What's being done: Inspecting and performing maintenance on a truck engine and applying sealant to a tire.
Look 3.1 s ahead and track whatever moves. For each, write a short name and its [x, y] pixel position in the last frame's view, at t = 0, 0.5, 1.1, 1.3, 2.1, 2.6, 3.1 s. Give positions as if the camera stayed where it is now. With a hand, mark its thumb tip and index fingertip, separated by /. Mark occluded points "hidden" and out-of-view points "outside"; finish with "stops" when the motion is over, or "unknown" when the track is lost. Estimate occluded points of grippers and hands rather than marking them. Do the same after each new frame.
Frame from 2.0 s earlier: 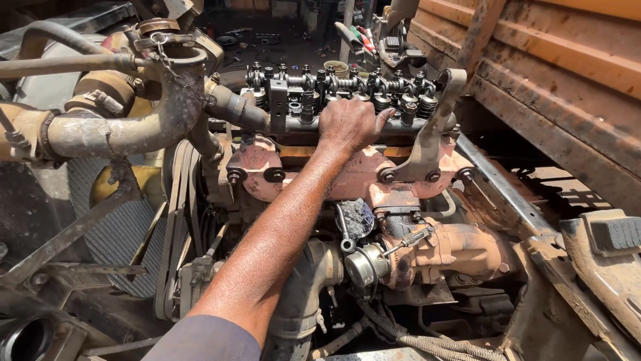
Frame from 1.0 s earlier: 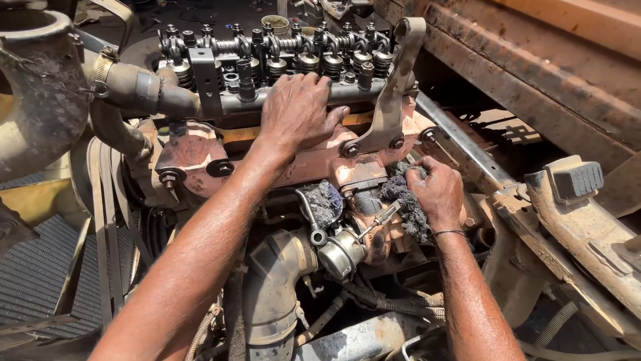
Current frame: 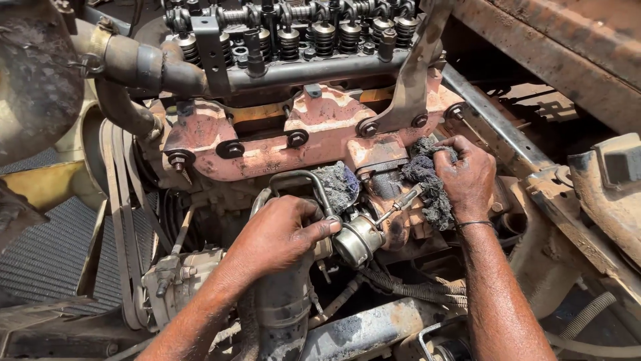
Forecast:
dirty blue-grey wiping rag: [428, 183] [428, 180] [428, 178] [429, 176] [431, 178] [385, 285] [384, 266]
bent metal oil pipe with banjo fitting: [309, 175] [319, 178] [337, 162] [340, 167] [335, 182] [334, 187] [336, 191]
left hand: [339, 229]/[305, 243] [318, 200]/[325, 165] [332, 163]/[320, 154] [319, 168]/[331, 158] [303, 176]/[273, 200] [297, 186]/[276, 199] [301, 187]/[286, 196]
right hand: [445, 152]/[440, 147] [450, 152]/[442, 144] [451, 155]/[443, 143] [453, 156]/[444, 144] [455, 161]/[447, 150] [402, 293]/[403, 245] [382, 270]/[379, 223]

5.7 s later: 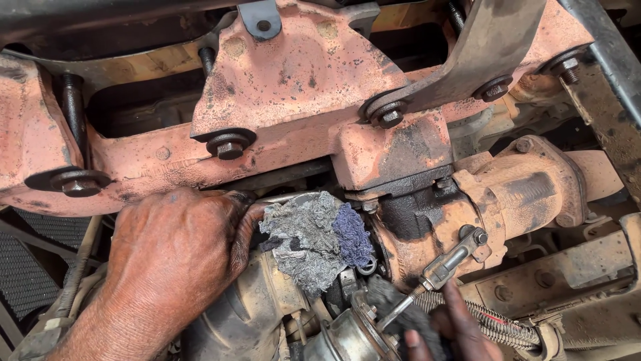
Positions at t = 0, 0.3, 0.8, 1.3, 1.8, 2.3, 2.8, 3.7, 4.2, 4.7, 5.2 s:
dirty blue-grey wiping rag: [403, 316] [471, 326] [485, 335] [481, 288] [414, 292] [427, 282] [427, 282] outside [358, 289] [389, 340] [339, 283]
bent metal oil pipe with banjo fitting: [312, 195] [312, 197] [312, 192] [316, 189] [321, 190] [318, 183] [316, 164] [305, 173] [307, 178] stops
left hand: [260, 213]/[225, 232] [261, 219]/[226, 237] [257, 215]/[225, 231] [240, 210]/[217, 226] [259, 213]/[230, 218] [245, 206]/[234, 190] [251, 204]/[236, 171] [237, 204]/[228, 187] [235, 203]/[234, 181] [239, 204]/[232, 188] [243, 207]/[236, 194]
right hand: [416, 324]/[456, 281] [534, 332]/[545, 303] [528, 336]/[535, 317] [479, 299]/[506, 284] [418, 285]/[421, 290] outside/[479, 348] outside outside/[519, 356] [351, 330]/[356, 299] [383, 338]/[397, 315] [339, 310]/[337, 299]

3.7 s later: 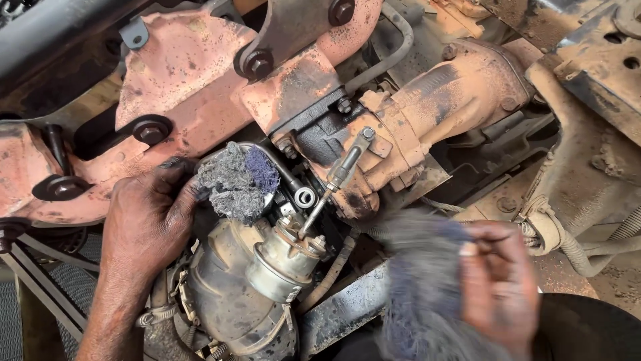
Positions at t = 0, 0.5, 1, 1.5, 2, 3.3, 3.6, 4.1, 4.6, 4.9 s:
dirty blue-grey wiping rag: [426, 286] [334, 232] [378, 270] [344, 244] [350, 258] [345, 251] [333, 309] [339, 265] [344, 273] [363, 328]
right hand: [481, 254]/[472, 236] [332, 266]/[332, 240] [369, 268]/[380, 246] [347, 266]/[345, 257] [353, 260]/[343, 243] [325, 280]/[325, 230] [356, 294]/[352, 267] [344, 273]/[343, 253] [330, 255]/[331, 230] [370, 345]/[367, 310]

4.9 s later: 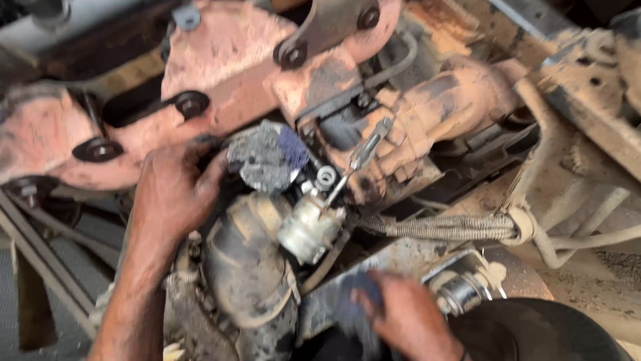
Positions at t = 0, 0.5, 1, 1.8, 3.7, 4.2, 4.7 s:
dirty blue-grey wiping rag: [357, 309] [363, 215] [392, 240] [426, 243] outside [254, 351] [393, 330]
bent metal oil pipe with banjo fitting: [282, 127] [281, 125] [269, 123] [262, 129] [229, 146] stops
left hand: [222, 164]/[216, 155] [226, 157]/[219, 150] [222, 162]/[215, 154] [212, 163]/[208, 159] outside/[276, 322] [312, 348]/[278, 316] outside
right hand: [363, 323]/[361, 292] [347, 247]/[341, 220] [372, 224]/[377, 222] [423, 236]/[417, 232] [524, 301]/[443, 228] [383, 288]/[363, 258] [399, 358]/[389, 302]

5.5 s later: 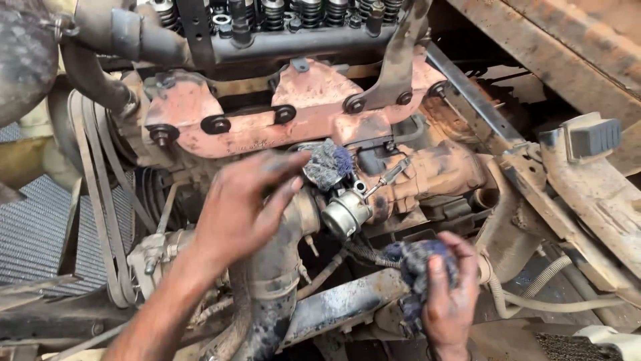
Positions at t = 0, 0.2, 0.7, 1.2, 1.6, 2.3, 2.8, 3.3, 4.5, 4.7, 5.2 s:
dirty blue-grey wiping rag: [421, 273] [403, 282] [403, 283] [401, 293] [400, 287] [390, 290] [389, 293] [456, 137] [413, 142] [411, 145] [420, 162]
left hand: [296, 184]/[308, 153] [327, 173]/[350, 148] [317, 172]/[330, 171] [313, 202]/[306, 175] [309, 194]/[297, 188] [306, 198]/[301, 186] [313, 204]/[305, 189] [310, 202]/[301, 190] [306, 84]/[296, 106] outside outside
right hand: [443, 258]/[451, 236] [418, 272]/[418, 251] [413, 277]/[413, 259] [404, 287]/[404, 270] [397, 286]/[404, 269] [386, 289]/[391, 272] [384, 291]/[390, 274] [471, 131]/[469, 114] [416, 132]/[416, 127] [415, 132]/[416, 126] [425, 148]/[425, 142]

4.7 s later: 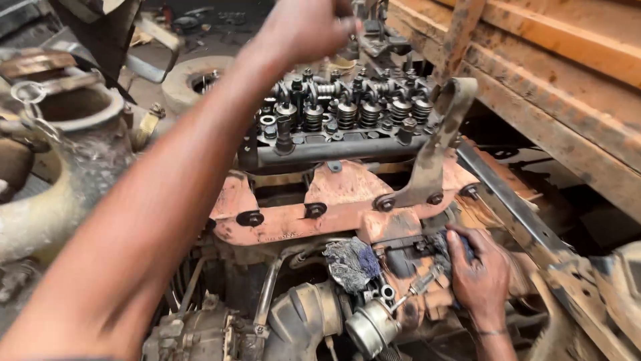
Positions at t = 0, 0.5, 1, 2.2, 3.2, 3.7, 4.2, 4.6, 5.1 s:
dirty blue-grey wiping rag: [448, 247] [456, 256] [456, 258] [457, 253] [460, 256] [460, 254] stops
left hand: [363, 21]/[350, 25] [309, 50]/[313, 65] [321, 77]/[318, 81] [288, 68]/[281, 81] [291, 69]/[279, 77] stops
right hand: [452, 234]/[452, 226] [461, 243]/[460, 235] [464, 246]/[465, 238] [465, 235]/[465, 230] stops

